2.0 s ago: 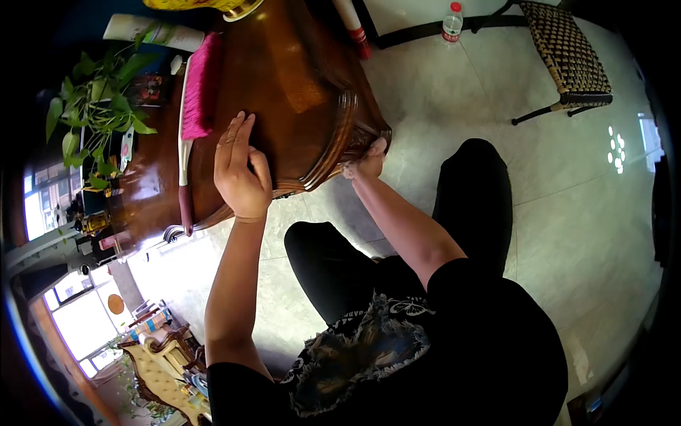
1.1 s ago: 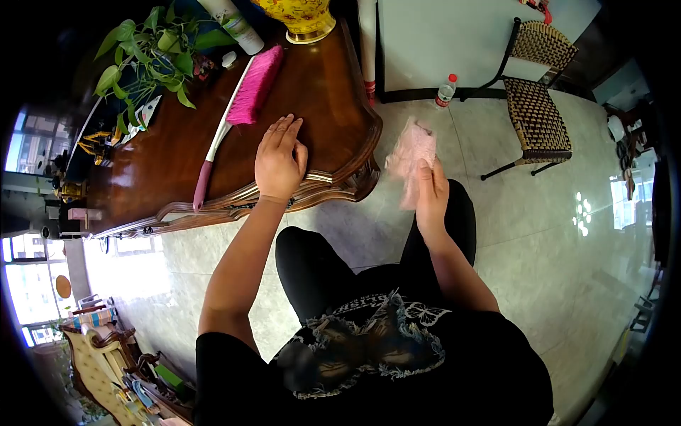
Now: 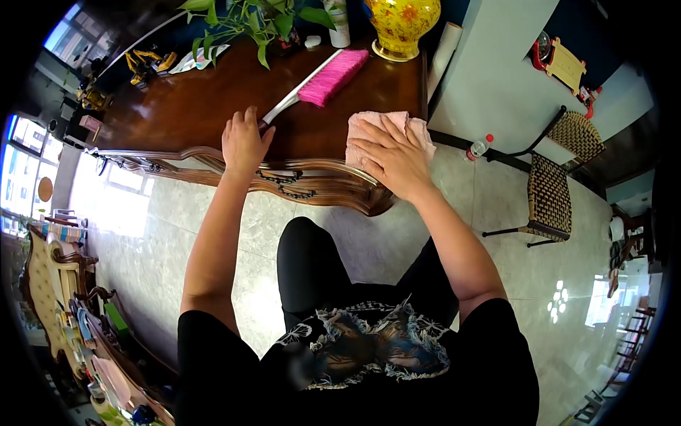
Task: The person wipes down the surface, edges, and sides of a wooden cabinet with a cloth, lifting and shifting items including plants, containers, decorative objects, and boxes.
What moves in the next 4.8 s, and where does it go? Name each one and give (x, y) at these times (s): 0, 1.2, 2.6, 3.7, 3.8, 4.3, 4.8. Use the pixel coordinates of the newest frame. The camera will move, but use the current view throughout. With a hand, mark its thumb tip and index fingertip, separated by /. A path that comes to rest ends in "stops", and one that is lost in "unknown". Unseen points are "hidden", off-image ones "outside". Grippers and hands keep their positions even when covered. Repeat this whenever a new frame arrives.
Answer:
pink cloth: (389, 141) (397, 153) (222, 145) (283, 228) (286, 234) (218, 158) (220, 155)
pink and white hand brush: (311, 87) (321, 88) (335, 74) stops
left hand: (268, 127)/(255, 108) (359, 128)/(353, 128) (247, 221)/(249, 215) (258, 214)/(277, 190) (261, 222)/(275, 204) (217, 162)/(213, 162) (215, 155)/(207, 163)
right hand: (365, 161)/(356, 142) (361, 169)/(362, 145) (218, 167)/(207, 164) (292, 208)/(270, 179) (292, 167)/(274, 140) (278, 119)/(268, 109) (278, 119)/(266, 110)

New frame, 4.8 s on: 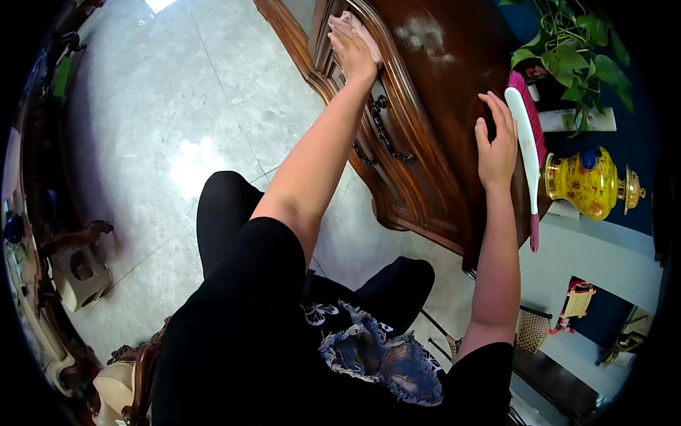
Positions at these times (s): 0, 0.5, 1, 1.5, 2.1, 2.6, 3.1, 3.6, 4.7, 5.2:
pink cloth: (356, 36) (394, 145) (422, 214) (367, 121) (369, 140) (329, 73) (371, 179) (405, 219) (392, 118) outside
left hand: (356, 31)/(332, 23) (417, 159)/(398, 128) (435, 226)/(420, 196) (360, 110)/(358, 97) (372, 140)/(362, 128) (329, 72)/(324, 66) (366, 173)/(359, 167) (397, 208)/(404, 206) (385, 74)/(409, 86) (384, 3)/outside

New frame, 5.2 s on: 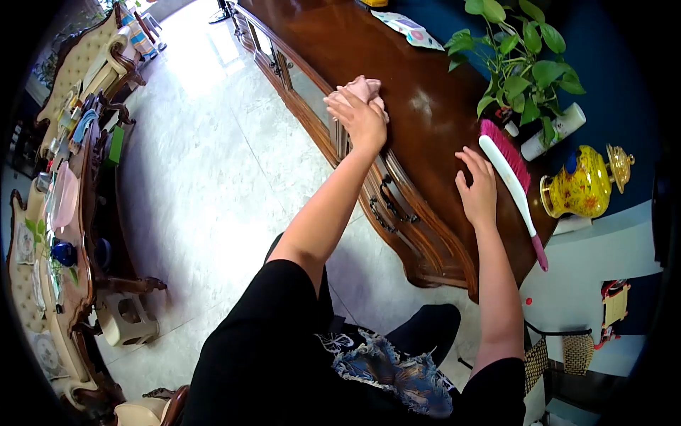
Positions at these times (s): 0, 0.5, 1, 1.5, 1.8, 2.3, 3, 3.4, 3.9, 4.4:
pink cloth: (360, 96) (319, 60) (431, 119) (312, 49) (389, 92) (420, 115) (385, 98) (382, 99) (333, 76) (259, 17)
left hand: (370, 100)/(336, 91) (335, 61)/(309, 51) (459, 144)/(459, 120) (341, 44)/(333, 46) (421, 106)/(413, 92) (444, 142)/(452, 120) (417, 117)/(419, 97) (407, 118)/(412, 92) (352, 83)/(355, 63) (268, 22)/(254, 13)
right hand: (462, 173)/(461, 156) (462, 175)/(462, 156) (462, 175)/(463, 156) (462, 175)/(462, 157) (463, 174)/(463, 157) (464, 174)/(465, 156) (469, 175)/(460, 152) (467, 177)/(459, 152) (374, 75)/(373, 64) (301, 28)/(304, 25)

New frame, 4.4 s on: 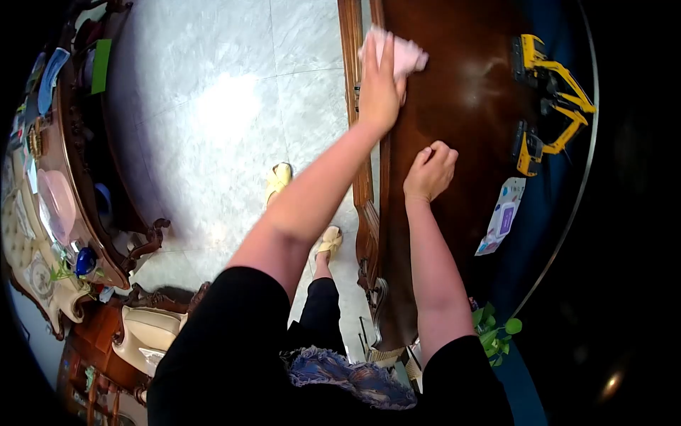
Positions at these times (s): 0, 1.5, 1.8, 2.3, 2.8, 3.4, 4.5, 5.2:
pink cloth: (393, 53) (372, 104) (374, 184) (358, 133) (377, 225) (373, 124) outside outside
left hand: (399, 75)/(390, 37) (379, 119)/(378, 102) (378, 181)/(373, 170) (359, 137)/(358, 130) (374, 224)/(378, 226) (378, 140)/(380, 129) (415, 7)/outside outside

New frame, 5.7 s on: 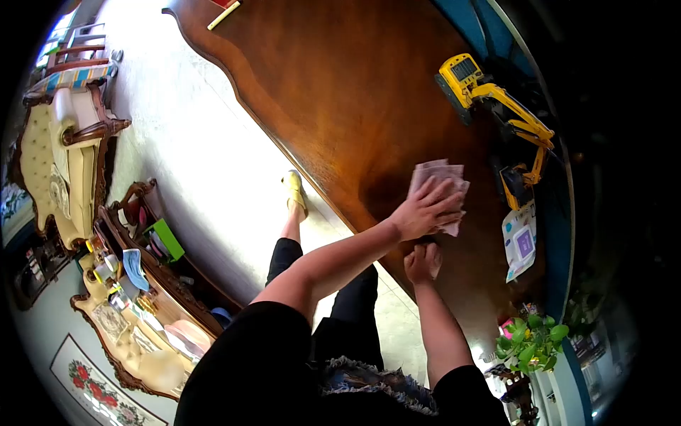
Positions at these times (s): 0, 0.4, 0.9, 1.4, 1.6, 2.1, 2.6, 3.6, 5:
pink cloth: (438, 194) (283, 49) (348, 85) (373, 2) (277, 9) (333, 83) (311, 25) (230, 68) (253, 121)
left hand: (438, 224)/(461, 209) (309, 62)/(303, 34) (362, 127)/(377, 88) (394, 27)/outside (301, 22)/outside (356, 119)/(359, 72) (340, 46)/(332, 14) (241, 76)/(214, 75) (250, 125)/(257, 117)
right hand: (414, 252)/(417, 246) (414, 253)/(417, 248) (406, 152)/(411, 150) (406, 155)/(410, 154) (407, 154)/(410, 153) (407, 152)/(410, 153) (408, 153)/(411, 153) (412, 151)/(416, 151) (277, 77)/(281, 66)

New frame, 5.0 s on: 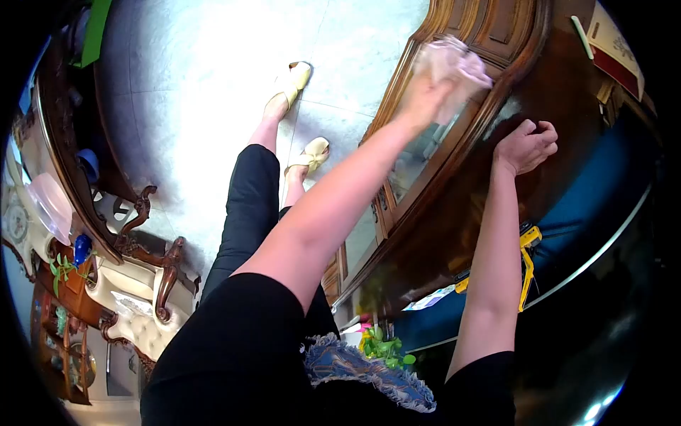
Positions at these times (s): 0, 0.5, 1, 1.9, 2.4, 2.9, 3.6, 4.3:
pink cloth: (452, 70) (433, 49) (377, 153) (430, 150) (479, 105) (559, 44) (543, 32) hidden
left hand: (456, 78)/(452, 66) (442, 51)/(435, 47) (382, 153)/(377, 150) (429, 167)/(433, 166) (487, 127)/(482, 112) (546, 77)/(574, 60) (535, 39)/(537, 32) unknown

